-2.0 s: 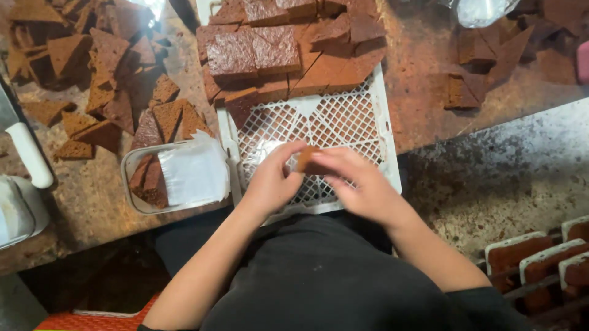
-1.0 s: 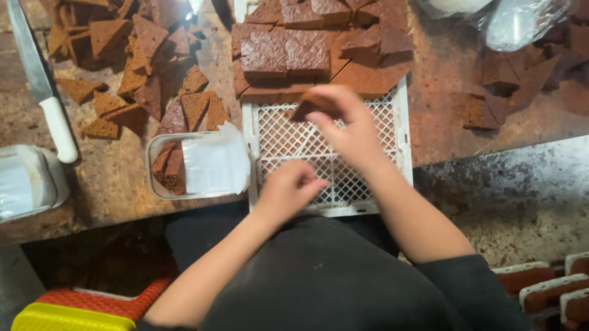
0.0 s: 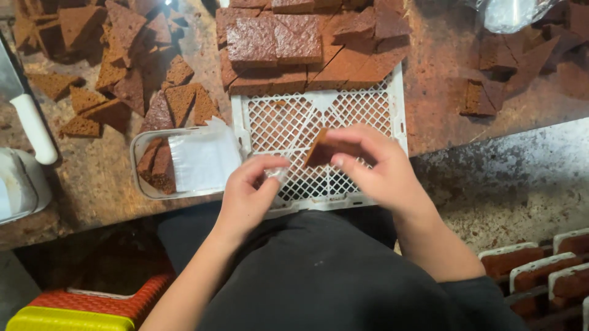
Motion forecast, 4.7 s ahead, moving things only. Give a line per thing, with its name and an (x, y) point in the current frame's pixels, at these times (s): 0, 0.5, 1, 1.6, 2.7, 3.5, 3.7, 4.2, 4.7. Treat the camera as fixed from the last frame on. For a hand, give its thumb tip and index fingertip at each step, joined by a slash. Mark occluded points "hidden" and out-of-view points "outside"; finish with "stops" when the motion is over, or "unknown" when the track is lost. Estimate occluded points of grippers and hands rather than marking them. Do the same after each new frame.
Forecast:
triangular brown cake slice: (323, 149) (285, 160) hidden hidden hidden hidden hidden hidden hidden
triangular brown cake slice: (331, 72) (331, 72) (318, 84) (336, 107) hidden hidden hidden hidden hidden
triangular brown cake slice: hidden hidden hidden (320, 153) (303, 167) (249, 149) hidden hidden hidden
triangular brown cake slice: hidden hidden hidden (348, 72) (348, 72) (348, 72) (348, 72) (329, 98) (283, 150)
triangular brown cake slice: hidden hidden hidden (363, 77) (363, 77) (363, 77) (363, 77) (348, 111) (333, 128)
small clear plastic bag: (277, 173) (301, 165) hidden hidden hidden hidden hidden hidden hidden
small clear plastic bag: hidden hidden hidden hidden (221, 172) (270, 142) (295, 133) hidden hidden
left hand: (276, 180)/(292, 163) (297, 201)/(317, 177) (223, 174)/(221, 168) (225, 178)/(236, 153) (225, 172)/(231, 161) (280, 188)/(304, 159) (253, 172)/(257, 157) (231, 178)/(234, 166) (272, 171)/(277, 129)
right hand: (333, 160)/(328, 135) (305, 185)/(287, 167) (314, 106)/(322, 47) (327, 126)/(340, 100) (307, 184)/(294, 157) (284, 175)/(261, 159) (304, 140)/(285, 123) (324, 116)/(336, 99) (316, 169)/(296, 145)

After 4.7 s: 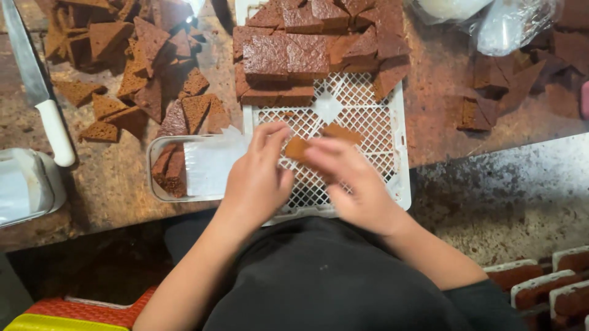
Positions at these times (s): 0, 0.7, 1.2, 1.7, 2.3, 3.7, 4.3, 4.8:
triangular brown cake slice: (342, 134) (373, 142) (313, 147) (268, 146) hidden hidden hidden hidden
triangular brown cake slice: (389, 79) (389, 79) (389, 79) (389, 79) (375, 82) hidden hidden hidden
triangular brown cake slice: hidden hidden hidden hidden hidden (290, 95) (284, 93) (283, 143)
small clear plastic bag: hidden hidden (232, 170) (281, 148) hidden hidden hidden hidden
left hand: (283, 174)/(290, 134) (238, 183)/(235, 181) (246, 180)/(241, 174) (304, 195)/(322, 168) (236, 182)/(237, 179) (291, 175)/(310, 140) (239, 179)/(238, 181) (266, 172)/(276, 141)
right hand: (325, 173)/(308, 149) (358, 163)/(372, 135) (328, 161)/(316, 136) (303, 179)/(280, 152) (375, 95)/(370, 78) (308, 178)/(300, 158) (270, 110)/(288, 90) (278, 156)/(273, 134)

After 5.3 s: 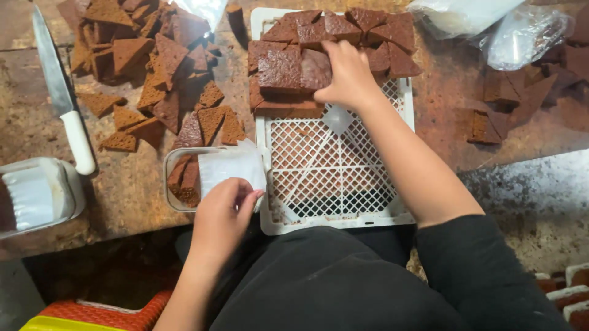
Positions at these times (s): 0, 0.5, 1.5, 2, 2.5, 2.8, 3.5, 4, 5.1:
triangular brown cake slice: (311, 66) (336, 146) hidden hidden hidden hidden hidden hidden hidden
triangular brown cake slice: (322, 74) (342, 105) (335, 102) (281, 170) hidden hidden hidden hidden hidden
triangular brown cake slice: hidden (310, 93) (310, 93) (310, 93) (304, 98) (318, 128) hidden hidden hidden
triangular brown cake slice: hidden (317, 103) (317, 103) (317, 103) (313, 104) (335, 110) (319, 132) (282, 178) hidden
triangular brown cake slice: (374, 64) (374, 64) (374, 64) (374, 64) (374, 64) (374, 64) (374, 64) (374, 64) (334, 119)
left hand: (257, 196)/(250, 200) (256, 188)/(259, 182) (257, 198)/(254, 197) (276, 182)/(283, 148) (261, 197)/(253, 196) (257, 187)/(261, 176) (265, 193)/(266, 173) (247, 190)/(255, 168) (252, 195)/(254, 192)
right hand: (313, 101)/(324, 53) (333, 166)/(336, 139) (327, 126)/(328, 95) (298, 181)/(282, 172) (304, 125)/(316, 87) (333, 125)/(345, 106) (326, 128)/(329, 93) (295, 192)/(273, 173) (328, 133)/(333, 112)

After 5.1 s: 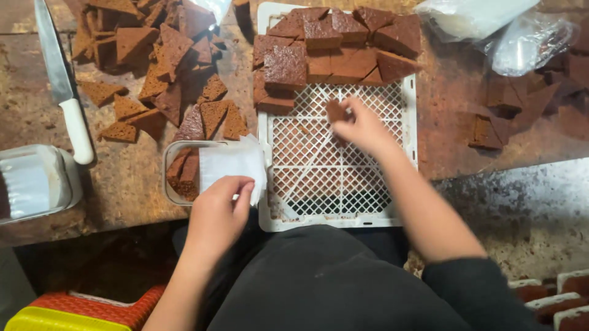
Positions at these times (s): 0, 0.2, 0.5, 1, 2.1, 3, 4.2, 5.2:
triangular brown cake slice: (338, 117) (312, 148) (305, 145) hidden hidden hidden hidden hidden
triangular brown cake slice: (394, 39) (394, 39) (394, 39) (394, 39) (396, 37) (306, 145) hidden hidden
small clear plastic bag: (244, 179) (259, 160) (312, 146) hidden hidden hidden hidden hidden
left hand: (253, 189)/(254, 186) (265, 187)/(275, 166) (309, 199)/(333, 175) (250, 190)/(246, 194) (258, 200)/(254, 186) (291, 208)/(311, 189) (251, 185)/(253, 183) (263, 200)/(274, 171)
right hand: (331, 131)/(337, 109) (311, 164)/(313, 135) (322, 164)/(318, 142) (390, 88)/(400, 61) (400, 39)/(417, 27) (334, 163)/(310, 143) (344, 43)/outside (344, 178)/(344, 152)

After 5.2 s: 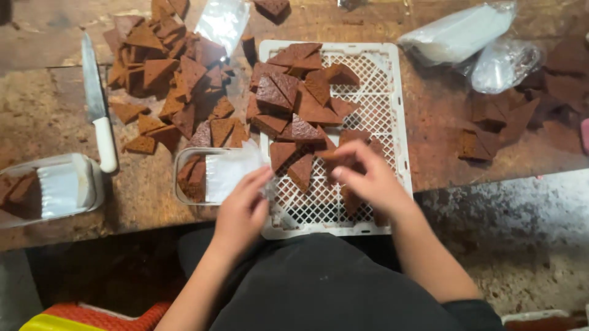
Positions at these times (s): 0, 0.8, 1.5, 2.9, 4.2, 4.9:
triangular brown cake slice: (301, 171) (301, 171) (278, 165) hidden hidden hidden
triangular brown cake slice: hidden hidden (326, 141) (326, 141) (322, 153) hidden
left hand: (263, 198)/(272, 170) (254, 193)/(251, 191) (280, 202)/(297, 178) (258, 200)/(260, 196) (253, 184)/(256, 180) (286, 204)/(303, 181)
right hand: (335, 176)/(334, 154) (301, 132)/(305, 87) (298, 176)/(294, 164) (294, 165)/(269, 142) (318, 164)/(322, 129) (312, 184)/(303, 184)

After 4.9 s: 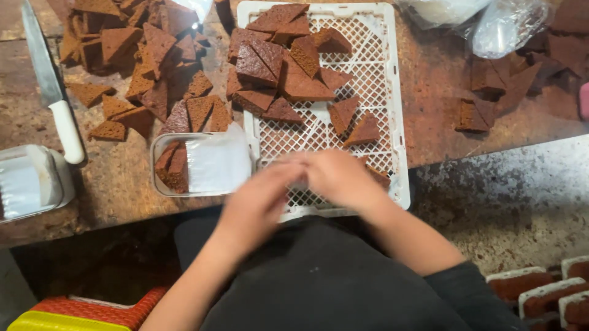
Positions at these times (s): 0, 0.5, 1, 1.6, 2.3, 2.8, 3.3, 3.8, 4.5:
triangular brown cake slice: (343, 115) (345, 117) (264, 149) hidden hidden hidden hidden hidden hidden
triangular brown cake slice: (364, 131) (364, 131) (364, 131) (364, 131) (299, 151) (264, 149) hidden hidden hidden
triangular brown cake slice: hidden (350, 170) (350, 170) (350, 170) (350, 170) (350, 170) (350, 170) (337, 161) (287, 186)
small clear plastic bag: hidden hidden hidden (230, 165) (229, 163) (274, 150) hidden hidden hidden
left hand: (278, 194)/(295, 169) (242, 179)/(247, 175) (281, 183)/(293, 153) (251, 186)/(242, 177) (227, 176)/(230, 167) (283, 195)/(303, 166) (242, 188)/(243, 181) (237, 180)/(240, 174) (267, 190)/(275, 153)
right hand: (305, 172)/(295, 171) (334, 133)/(347, 110) (295, 183)/(284, 174) (371, 142)/(382, 133) (298, 170)/(294, 126) (297, 179)/(289, 161) (360, 153)/(357, 127) (338, 172)/(337, 156) (310, 200)/(288, 191)

